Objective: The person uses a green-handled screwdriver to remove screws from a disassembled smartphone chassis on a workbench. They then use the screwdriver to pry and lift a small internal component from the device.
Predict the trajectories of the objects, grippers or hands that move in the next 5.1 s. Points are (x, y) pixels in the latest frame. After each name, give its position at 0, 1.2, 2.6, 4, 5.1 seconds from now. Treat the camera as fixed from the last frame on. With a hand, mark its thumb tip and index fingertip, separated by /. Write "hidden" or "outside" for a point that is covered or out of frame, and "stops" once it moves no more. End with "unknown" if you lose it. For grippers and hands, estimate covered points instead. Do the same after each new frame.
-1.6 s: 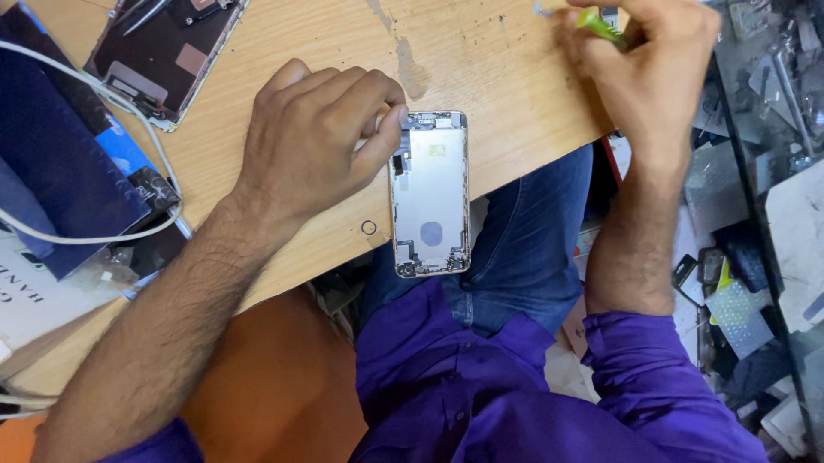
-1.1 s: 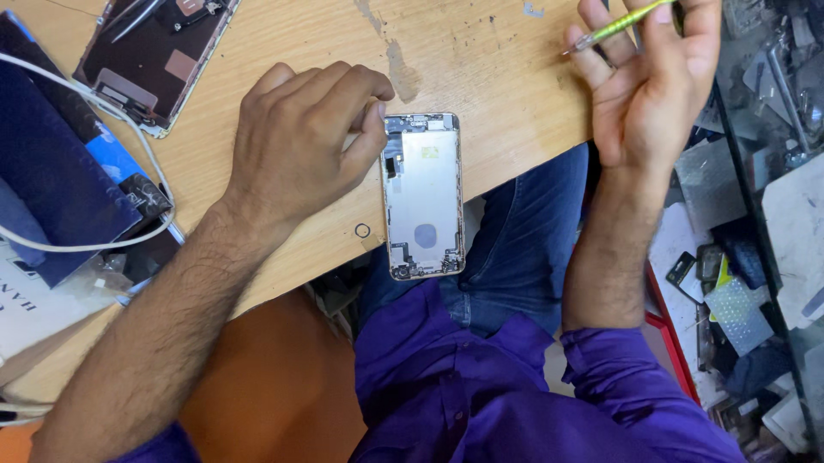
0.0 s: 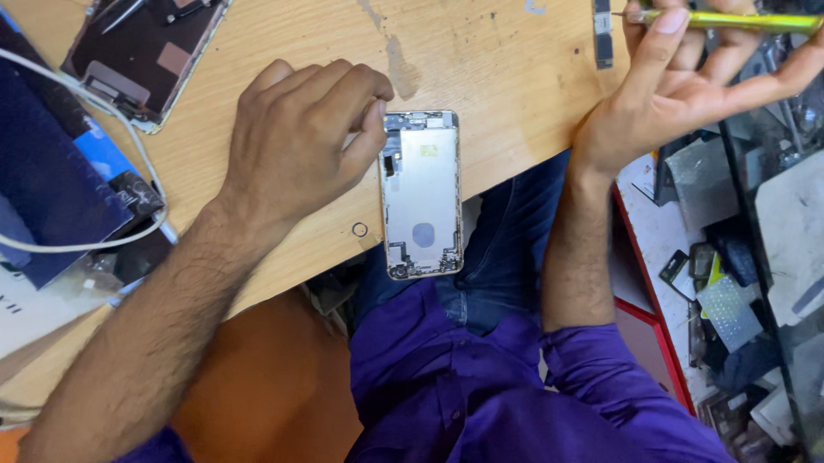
green-handled screwdriver: (721, 19) (672, 30) (490, 97) (491, 85) (591, 131)
left hand: (375, 107)/(372, 105) (384, 110)/(380, 101) (405, 127)/(386, 114) (391, 146)/(390, 118) (391, 144)/(382, 125)
right hand: (669, 13)/(808, 40) (610, 40)/(775, 27) (450, 115)/(589, 68) (447, 108)/(501, 46) (544, 151)/(603, 107)

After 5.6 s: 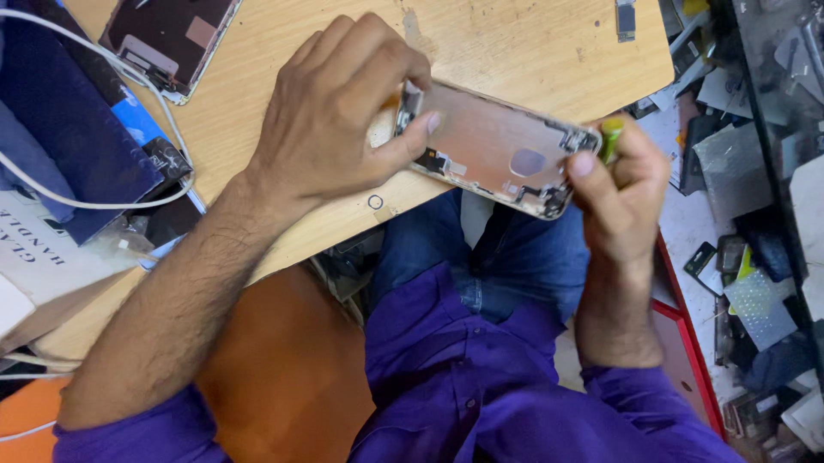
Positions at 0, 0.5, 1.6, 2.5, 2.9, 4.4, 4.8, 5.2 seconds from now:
green-handled screwdriver: (609, 139) hidden (611, 96) (569, 105) (562, 107) (584, 94) (501, 120) (472, 126)
silver smartphone chassis: (496, 149) (491, 86) (464, 57) (472, 58) (467, 60) (461, 55) (454, 61) (443, 68)
left hand: (426, 121)/(409, 89) (435, 115)/(425, 92) (454, 128)/(447, 93) (445, 125)/(432, 103) (445, 126)/(435, 98) (425, 115)/(428, 99) (402, 102)/(404, 96) (382, 109)/(389, 110)
right hand: (573, 152)/(570, 143) outside (559, 100)/(740, 90) (516, 110)/(679, 113) (513, 110)/(676, 116) (532, 106)/(696, 100) (466, 139)/(575, 101) (442, 138)/(530, 108)

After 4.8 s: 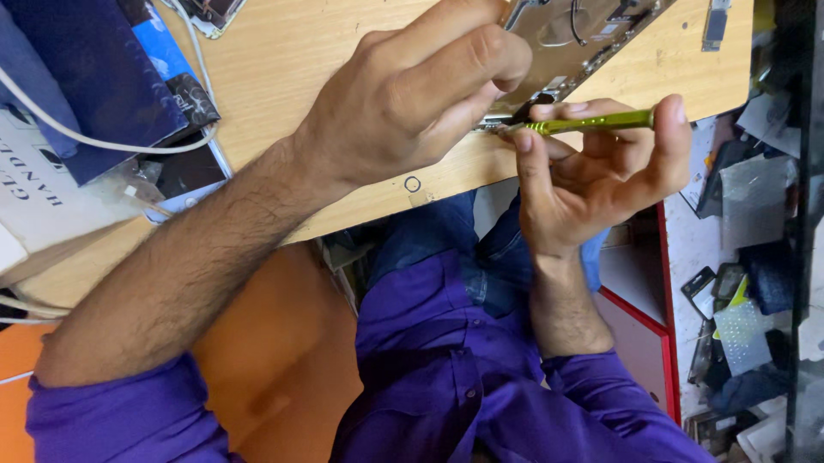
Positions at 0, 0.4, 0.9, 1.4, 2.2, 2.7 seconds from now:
green-handled screwdriver: (579, 123) (547, 124) (540, 122) (529, 138) (518, 127) (508, 126)
silver smartphone chassis: (566, 45) (550, 51) (541, 57) (538, 61) (525, 61) (512, 61)
left hand: (483, 80)/(495, 76) (457, 83)/(472, 87) (452, 81)/(467, 92) (456, 80)/(460, 96) (461, 86)/(454, 89) (459, 90)/(450, 85)
right hand: (528, 134)/(680, 123) (502, 127)/(634, 121) (496, 123)/(617, 120) (502, 136)/(587, 147) (489, 116)/(561, 121) (486, 126)/(552, 126)

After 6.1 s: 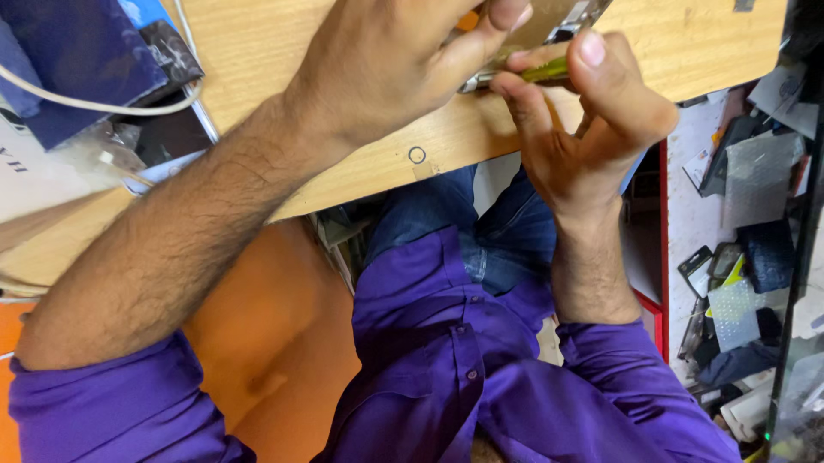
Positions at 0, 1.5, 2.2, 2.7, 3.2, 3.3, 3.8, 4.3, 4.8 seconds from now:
green-handled screwdriver: (543, 71) (556, 58) (621, 97) (630, 117) (672, 25) (647, 7) (439, 19) (700, 100) (588, 147)
silver smartphone chassis: (547, 15) (548, 11) (537, 20) (511, 141) (559, 124) (561, 111) (491, 101) (492, 88) (498, 82)
left hand: (494, 33)/(485, 16) (503, 22)/(488, 14) (494, 21)/(477, 18) (496, 130)/outside outside outside outside outside (504, 131)/(516, 38)
right hand: (513, 78)/(596, 49) (511, 80)/(608, 40) (565, 87)/(725, 69) (599, 123)/(623, 71) (626, 29)/outside (592, 2)/outside (437, 38)/(424, 2) (630, 73)/(640, 50) (553, 146)/(576, 90)

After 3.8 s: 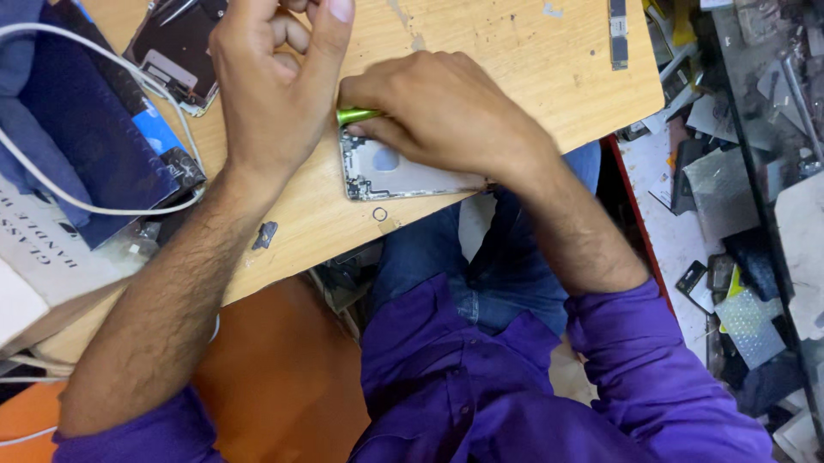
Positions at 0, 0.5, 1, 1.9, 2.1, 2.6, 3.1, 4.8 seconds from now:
green-handled screwdriver: (358, 116) (568, 125) (508, 176) (525, 188) (576, 182) outside outside hidden
left hand: (336, 6)/(325, 4) (372, 56)/(356, 53) (428, 180)/(417, 115) (424, 152)/(401, 113) (427, 155)/(402, 118) (413, 134)/(409, 115) (414, 162)/(389, 149) (427, 114)/(410, 109)
right hand: (360, 128)/(345, 108) (513, 117)/(513, 101) (483, 181)/(483, 137) (499, 183)/(500, 128) (543, 149)/(545, 139) outside outside unknown

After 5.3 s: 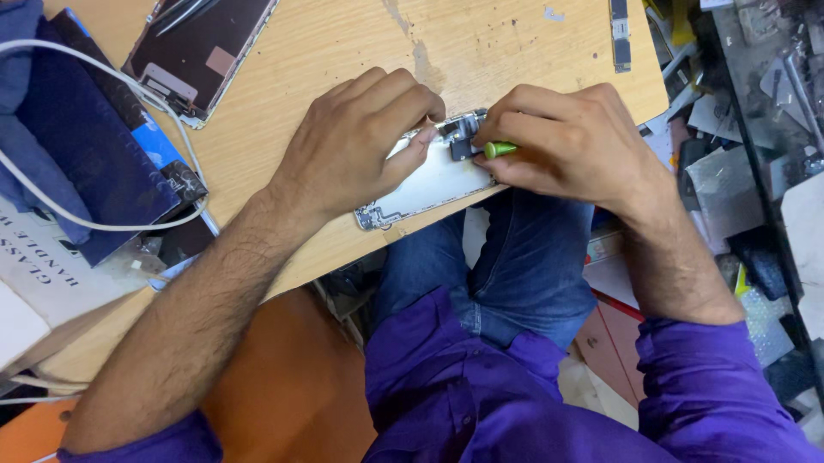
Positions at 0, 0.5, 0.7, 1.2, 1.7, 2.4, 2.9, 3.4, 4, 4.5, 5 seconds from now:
green-handled screwdriver: (500, 149) (487, 145) (488, 142) (538, 129) (547, 122) (518, 131) (519, 118) (503, 141) (477, 160) (472, 163) (501, 154)
small black phone component: (463, 141) (455, 137) (455, 135) (457, 131) (459, 130) (462, 131) (463, 129) (456, 134) (447, 135) (448, 132) (453, 139)
left hand: (428, 137)/(428, 117) (413, 157)/(427, 126) (429, 162)/(429, 126) (433, 163)/(425, 131) (436, 153)/(421, 133) (436, 155)/(421, 136) (437, 163)/(427, 133) (429, 146)/(419, 131) (431, 143)/(416, 133) (425, 138)/(421, 130) (427, 144)/(418, 137)
right hand: (492, 170)/(491, 140) (485, 155)/(483, 133) (486, 154)/(478, 129) (520, 132)/(511, 118) (523, 121)/(510, 112) (489, 147)/(489, 120) (485, 139)/(491, 109) (479, 149)/(484, 131) (457, 142)/(463, 132) (456, 142)/(460, 134) (469, 144)/(473, 128)

